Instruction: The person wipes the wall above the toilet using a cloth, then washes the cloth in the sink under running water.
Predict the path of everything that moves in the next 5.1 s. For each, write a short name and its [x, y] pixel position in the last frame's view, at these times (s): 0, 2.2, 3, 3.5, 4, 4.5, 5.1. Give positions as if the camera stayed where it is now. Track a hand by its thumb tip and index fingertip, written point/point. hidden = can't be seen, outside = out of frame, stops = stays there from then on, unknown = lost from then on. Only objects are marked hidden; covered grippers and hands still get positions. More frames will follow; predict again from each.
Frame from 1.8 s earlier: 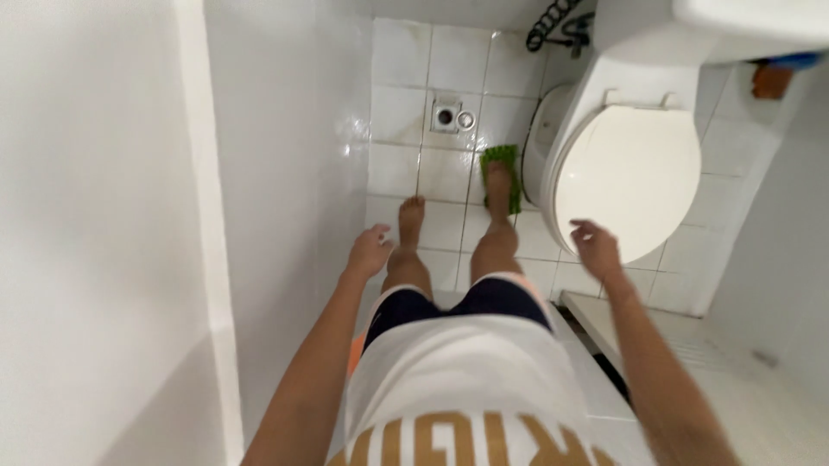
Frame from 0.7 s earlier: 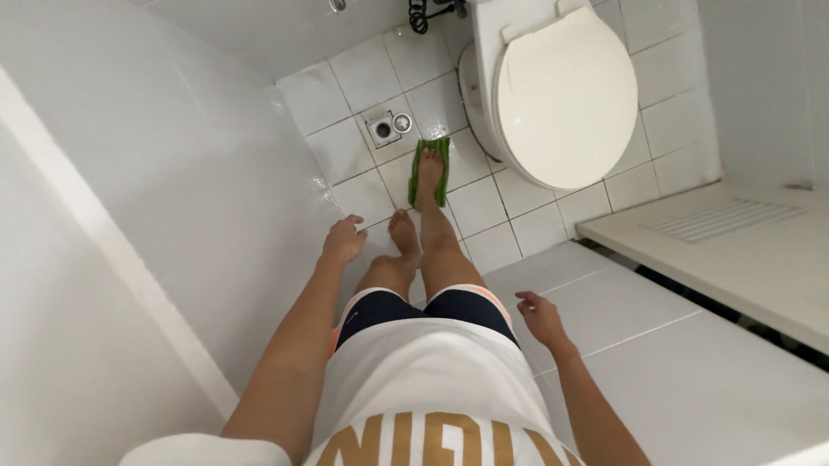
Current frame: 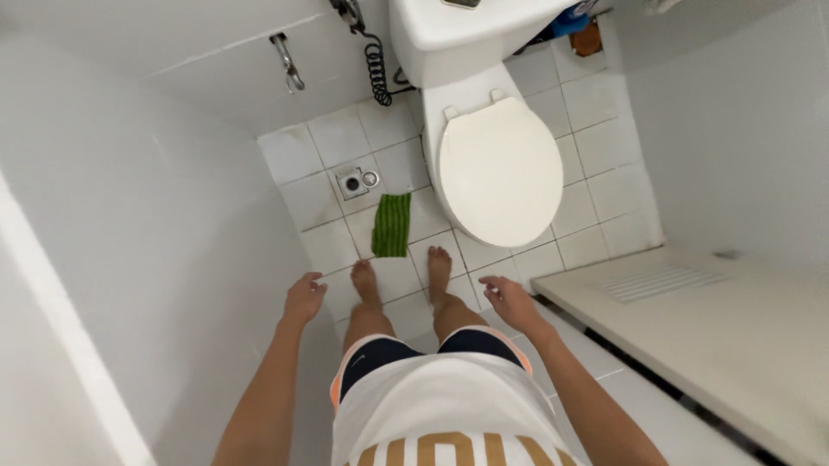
green striped cloth: [391, 225] outside outside outside outside hidden hidden
left hand: [325, 287]/[320, 276] outside outside outside outside outside outside
right hand: [487, 293]/[481, 280] outside outside outside outside outside outside

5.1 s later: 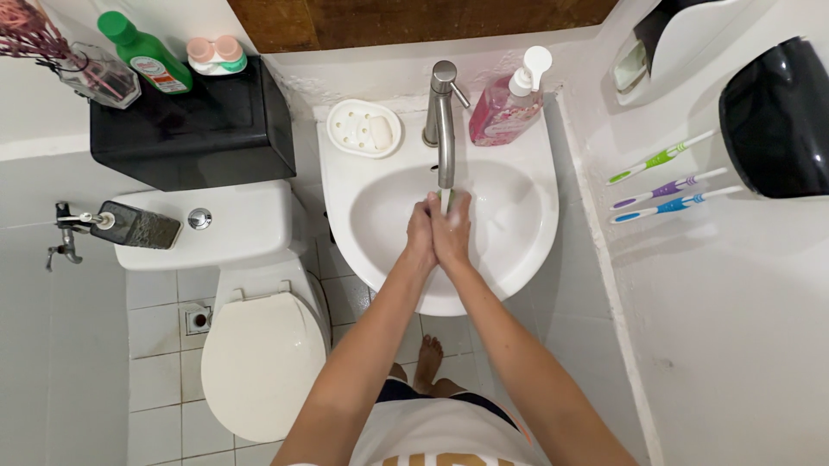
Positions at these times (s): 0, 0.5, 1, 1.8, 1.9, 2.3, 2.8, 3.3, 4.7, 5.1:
green striped cloth: hidden [438, 231] [437, 219] [431, 218] [437, 211] [457, 203] [451, 215] [437, 235] [448, 209] [435, 206]
right hand: [431, 198]/[450, 191] [447, 196]/[452, 202] [450, 204]/[451, 192] [450, 196]/[452, 196] [443, 208]/[455, 191] [447, 198]/[460, 183] [434, 203]/[441, 218] [449, 207]/[461, 204] [431, 192]/[445, 202] [429, 201]/[449, 196]

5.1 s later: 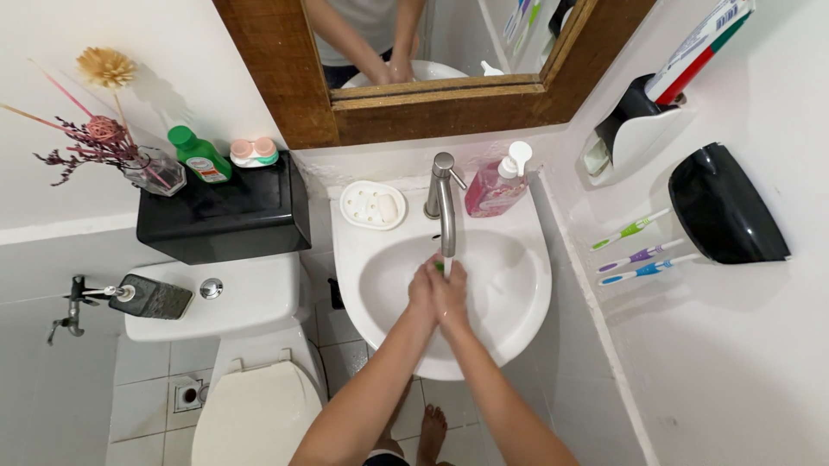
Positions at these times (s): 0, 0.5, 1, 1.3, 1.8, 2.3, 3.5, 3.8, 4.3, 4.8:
green striped cloth: [440, 268] [457, 262] [458, 282] [437, 282] [450, 285] [440, 281] [495, 273] [502, 279] hidden hidden
left hand: [431, 259]/[446, 259] [432, 255]/[456, 258] [435, 248]/[439, 261] [437, 237]/[452, 252] [451, 271]/[447, 273] [425, 250]/[432, 257] [472, 264]/[485, 266] [513, 294]/[506, 285] [501, 299]/[485, 286] [504, 296]/[490, 285]
right hand: [436, 264]/[454, 258] [431, 252]/[459, 256] [489, 259]/[476, 263] [445, 291]/[451, 282] [470, 257]/[466, 259] [453, 291]/[454, 275] [480, 264]/[478, 263] [492, 263]/[482, 267] [484, 265]/[477, 292] [486, 265]/[482, 290]

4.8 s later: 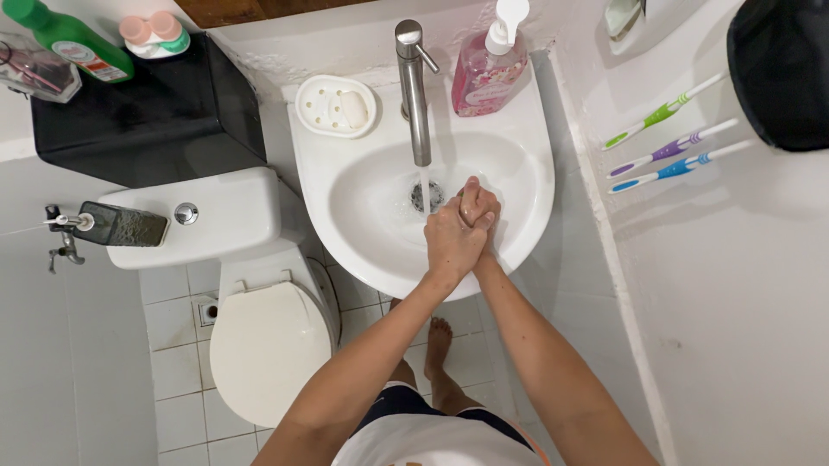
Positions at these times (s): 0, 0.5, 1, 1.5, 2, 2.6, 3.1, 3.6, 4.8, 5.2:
green striped cloth: hidden hidden hidden hidden [458, 94] [395, 141] [83, 450] [140, 459] [390, 400] [154, 299]
steel faucet lever: [427, 57] [427, 57] [427, 57] [427, 57] [429, 59] [373, 74] hidden hidden hidden hidden
left hand: [488, 216]/[473, 204] [489, 214]/[474, 209] [487, 215]/[473, 210] [489, 219]/[471, 209] [413, 258]/[384, 224] [315, 327]/[321, 296] [223, 361]/[243, 353] [224, 345]/[222, 343] [377, 395]/[388, 377] [350, 414]/[361, 384]
right hand: [471, 180]/[466, 210] [473, 178]/[464, 211] [472, 178]/[461, 210] [468, 180]/[462, 211] [429, 89]/[439, 57] [341, 132]/[356, 107] [247, 362]/[264, 342] [348, 397]/[356, 390] [469, 386]/[458, 372] [443, 393]/[435, 368]

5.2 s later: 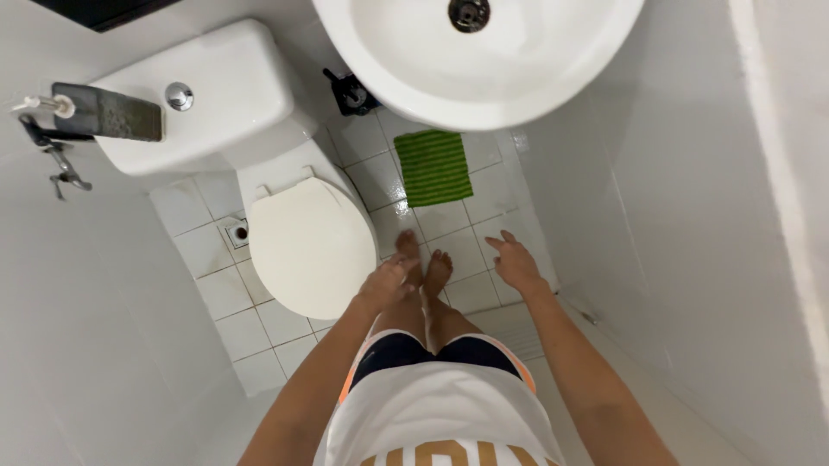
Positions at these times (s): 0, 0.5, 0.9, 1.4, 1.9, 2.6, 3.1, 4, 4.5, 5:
left hand: [410, 289]/[415, 260] [363, 240]/[364, 219] [354, 215]/[356, 197] [361, 213]/[361, 197] [355, 210]/[354, 197] [364, 236]/[363, 224] [356, 251]/[356, 239] [364, 264]/[362, 252] [343, 283]/[345, 268] [312, 347]/[326, 335]
right hand: [499, 260]/[487, 238] [433, 170]/[427, 153] [425, 68]/[434, 83] [444, 64]/[448, 89] [442, 67]/[446, 92] [442, 68]/[445, 91] [449, 69]/[453, 94] [449, 63]/[451, 85] [491, 243]/[497, 239] [399, 427]/[389, 433]

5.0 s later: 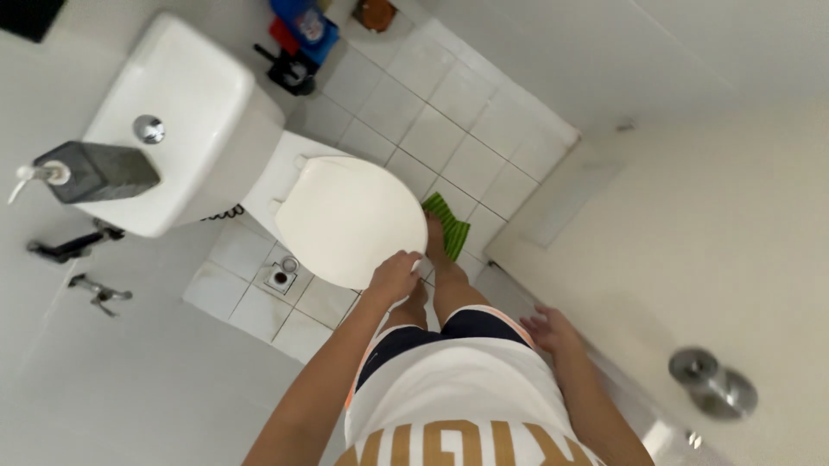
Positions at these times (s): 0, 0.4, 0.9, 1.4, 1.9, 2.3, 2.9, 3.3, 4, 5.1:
cream door with metal knob: [686, 272] [686, 272] [765, 83] outside [720, 51] [469, 268] stops
left hand: [418, 269]/[421, 254] [490, 293]/[494, 261] [537, 212]/[514, 143] [538, 26]/outside [545, 49]/outside [501, 143]/[487, 85] [373, 345]/[376, 325] [338, 351]/[338, 334] [327, 354]/[323, 339] [227, 389]/[223, 376]
right hand: [536, 304]/[529, 319] [534, 318]/[556, 308] [504, 255]/[502, 235] [634, 217]/[629, 206] [567, 246]/[563, 236] [539, 274]/[537, 264] [470, 375]/[470, 363] [455, 369]/[455, 357] [487, 334]/[485, 323] [358, 319]/[355, 308]

